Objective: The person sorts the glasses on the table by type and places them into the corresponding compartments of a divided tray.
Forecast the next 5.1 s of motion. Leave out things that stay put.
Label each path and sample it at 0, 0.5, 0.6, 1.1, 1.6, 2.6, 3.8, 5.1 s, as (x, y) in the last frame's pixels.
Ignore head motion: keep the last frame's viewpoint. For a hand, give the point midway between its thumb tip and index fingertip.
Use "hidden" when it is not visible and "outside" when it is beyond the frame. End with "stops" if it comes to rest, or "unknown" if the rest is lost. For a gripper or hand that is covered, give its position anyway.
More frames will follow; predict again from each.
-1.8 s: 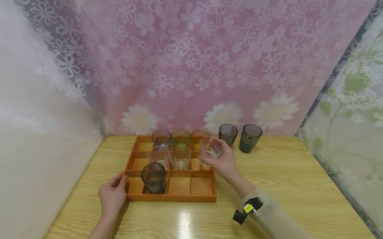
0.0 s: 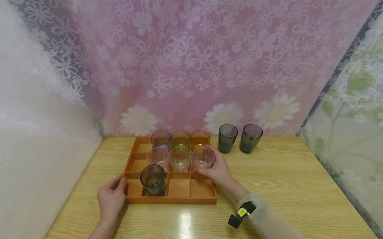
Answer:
dark gray glass tumbler: (227, 138) (227, 138) (227, 138) (227, 138) (227, 138) (227, 138) (228, 140) (230, 148)
right hand: (204, 157) (204, 157) (205, 157) (211, 157) (229, 152) (235, 144) (230, 136) (226, 147)

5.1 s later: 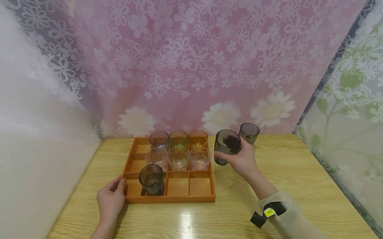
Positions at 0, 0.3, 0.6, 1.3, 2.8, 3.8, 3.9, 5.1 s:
dark gray glass tumbler: (226, 146) (220, 151) (208, 156) (184, 165) (178, 178) stops
right hand: (223, 145) (216, 150) (204, 156) (180, 166) (175, 178) (197, 170) (201, 169) (249, 147)

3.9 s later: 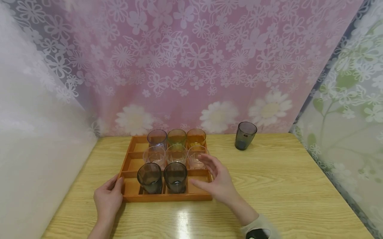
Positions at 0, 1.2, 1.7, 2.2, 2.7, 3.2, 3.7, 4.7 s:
dark gray glass tumbler: (245, 135) (245, 135) (245, 135) (244, 134) (244, 134) (240, 137) (228, 145) (201, 171)
right hand: (200, 167) (247, 146) (247, 135) (247, 127) (246, 128) (238, 131) (224, 141) (198, 168)

